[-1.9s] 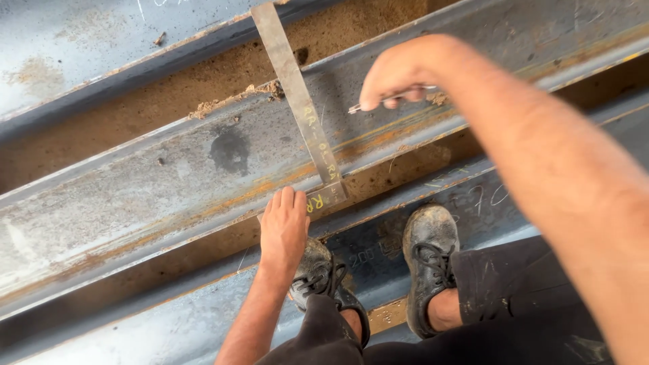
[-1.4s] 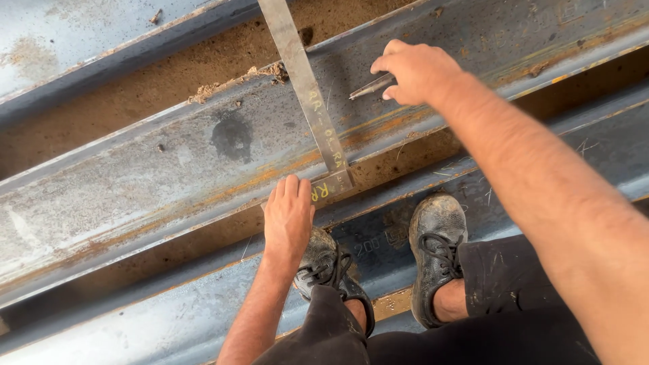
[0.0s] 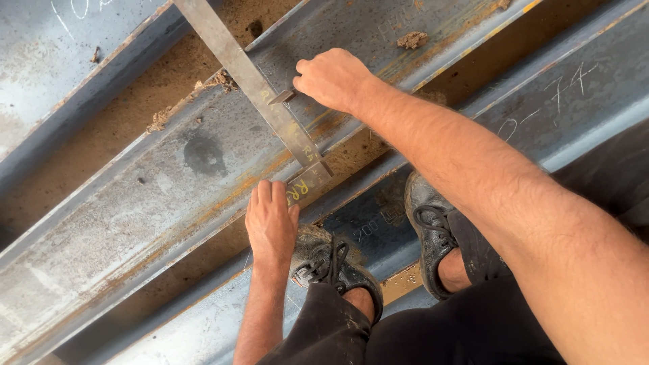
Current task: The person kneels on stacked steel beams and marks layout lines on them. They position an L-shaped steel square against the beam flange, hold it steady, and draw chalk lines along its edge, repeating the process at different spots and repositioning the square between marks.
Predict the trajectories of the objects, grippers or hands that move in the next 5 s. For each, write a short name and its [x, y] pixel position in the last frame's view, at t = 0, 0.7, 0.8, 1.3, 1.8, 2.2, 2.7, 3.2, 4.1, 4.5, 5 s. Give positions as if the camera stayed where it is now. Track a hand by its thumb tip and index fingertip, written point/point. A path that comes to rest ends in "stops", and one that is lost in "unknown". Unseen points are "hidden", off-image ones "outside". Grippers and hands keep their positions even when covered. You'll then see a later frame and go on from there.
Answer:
large steel square with yellow lettering: [264, 99] [264, 95] [264, 95] [263, 95] [264, 97] [264, 97] [265, 99] [266, 99] [277, 114] [276, 118] [281, 120]
small steel try square: [283, 97] [283, 98] [283, 98] [282, 98] [282, 97] [282, 98] [282, 99] [283, 99] [297, 87] [305, 81] [305, 81]
white chalk stick: hidden hidden hidden hidden hidden hidden hidden hidden [306, 81] [310, 156] [321, 162]
right hand: [313, 84]/[313, 84] [315, 86]/[316, 86] [316, 86]/[316, 86] [314, 86]/[314, 85] [315, 85]/[313, 84] [314, 86]/[312, 85] [316, 87]/[314, 86] [317, 88]/[315, 86] [312, 99]/[307, 88] [316, 141]/[324, 139] [323, 169]/[323, 159]

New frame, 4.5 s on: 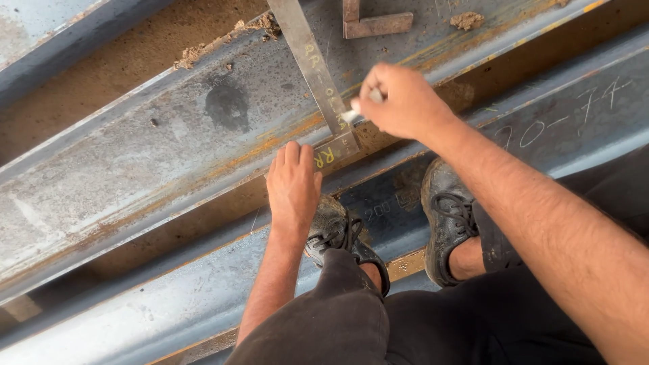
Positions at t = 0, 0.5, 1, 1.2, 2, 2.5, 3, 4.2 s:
large steel square with yellow lettering: [316, 69] [322, 73] [323, 72] [321, 71] [320, 73] [320, 72] [314, 71] [300, 64]
white chalk stick: [351, 116] [360, 124] [363, 121] [361, 123] [361, 120] [369, 136] [373, 153] outside
right hand: [361, 99]/[368, 98] [363, 132]/[361, 121] [373, 131]/[373, 132] [366, 132]/[362, 121] [368, 125]/[364, 116] [374, 130]/[378, 140] [377, 135]/[386, 147] outside/[310, 0]

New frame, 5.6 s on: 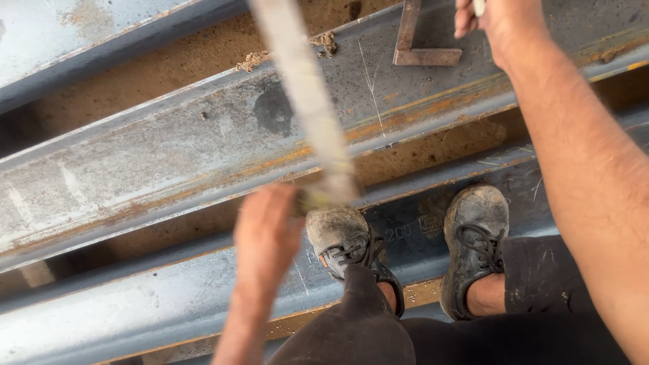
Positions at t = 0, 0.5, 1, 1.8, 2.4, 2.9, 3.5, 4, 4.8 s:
large steel square with yellow lettering: [309, 101] [170, 88] [165, 85] [159, 90] stops
small steel try square: [411, 54] [402, 45] [403, 48] [397, 183] [382, 153] [387, 149] [395, 153] stops
white chalk stick: [478, 7] [415, 49] [414, 31] [475, 117] [452, 131] [391, 160] [386, 139] hidden hidden
left hand: [300, 213]/[293, 188] [215, 182]/[196, 165] [220, 180]/[200, 158] [369, 197]/[373, 175] [363, 167]/[364, 152] [362, 163]/[365, 151] [368, 160]/[368, 151] stops
right hand: outside [404, 66]/[414, 39] [401, 69]/[419, 37] [456, 147]/[458, 127] [461, 150]/[473, 146] [408, 168]/[406, 162] [390, 160]/[395, 158] [379, 150]/[376, 153] [377, 136]/[366, 142]

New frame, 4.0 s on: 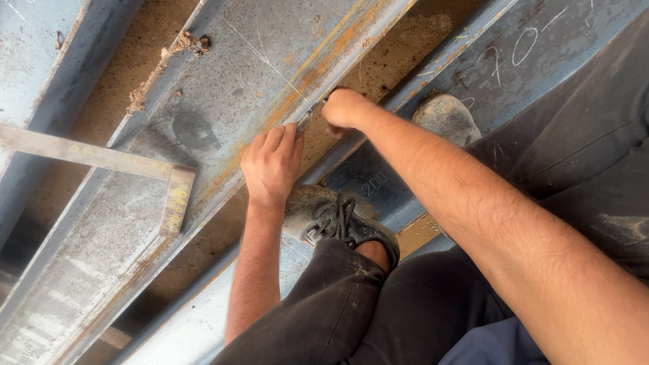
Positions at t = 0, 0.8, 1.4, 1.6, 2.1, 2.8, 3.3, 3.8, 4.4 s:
right hand: [328, 114]/[329, 119] [312, 103]/[306, 114] [310, 103]/[305, 114] [310, 103]/[305, 114] [326, 103]/[328, 108] [329, 108]/[324, 112] [348, 114]/[345, 118] [318, 117]/[316, 118] [336, 110]/[332, 115]

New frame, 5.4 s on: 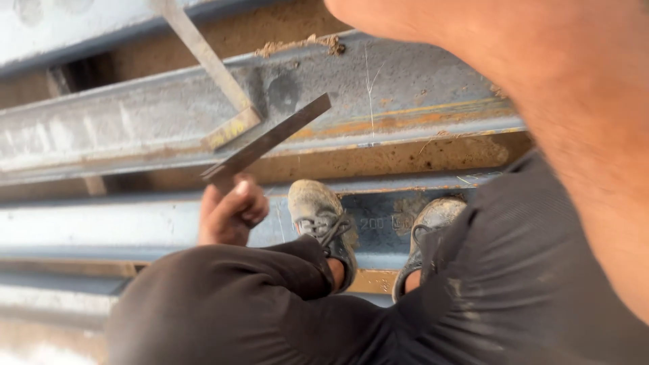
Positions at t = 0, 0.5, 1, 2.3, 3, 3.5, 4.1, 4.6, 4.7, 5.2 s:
small steel try square: [253, 150] [276, 109] [323, 42] [382, 24] [379, 13] [377, 48] [372, 47] [371, 50] [372, 52] [378, 56]
white chalk stick: hidden hidden hidden [364, 68] [237, 51] [259, 53] [302, 65] [313, 68] [316, 68] [315, 62]
left hand: [241, 186]/[242, 187] [274, 179]/[251, 163] [316, 57]/[309, 51] [357, 50]/[379, 48] [230, 33]/[255, 36] [251, 36]/[274, 36] [305, 61]/[304, 64] [316, 73]/[310, 70] [318, 74]/[311, 72] [314, 67]/[312, 68]

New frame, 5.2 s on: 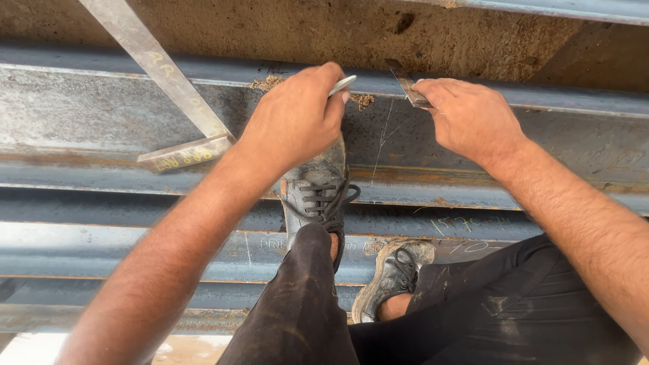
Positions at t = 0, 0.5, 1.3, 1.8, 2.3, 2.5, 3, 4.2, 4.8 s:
small steel try square: [409, 88] [411, 96] [410, 99] [412, 100] [409, 94] [408, 96] hidden [416, 155] [458, 139]
white chalk stick: [342, 85] hidden hidden [403, 84] [409, 102] [412, 109] [419, 129] [138, 129] hidden
left hand: [341, 94]/[333, 89] [373, 70]/[373, 70] [376, 73]/[373, 72] [402, 83]/[402, 82] [369, 66]/[369, 65] [376, 66]/[375, 64] [405, 110]/[401, 102] [167, 127]/[180, 113] [147, 93]/[163, 69]
right hand: [434, 108]/[422, 86] [436, 109]/[422, 93] [435, 113]/[418, 93] [437, 111]/[421, 92] [435, 109]/[418, 92] [434, 109]/[417, 92] [429, 101]/[431, 98] [431, 180]/[428, 160] [487, 179]/[470, 137]

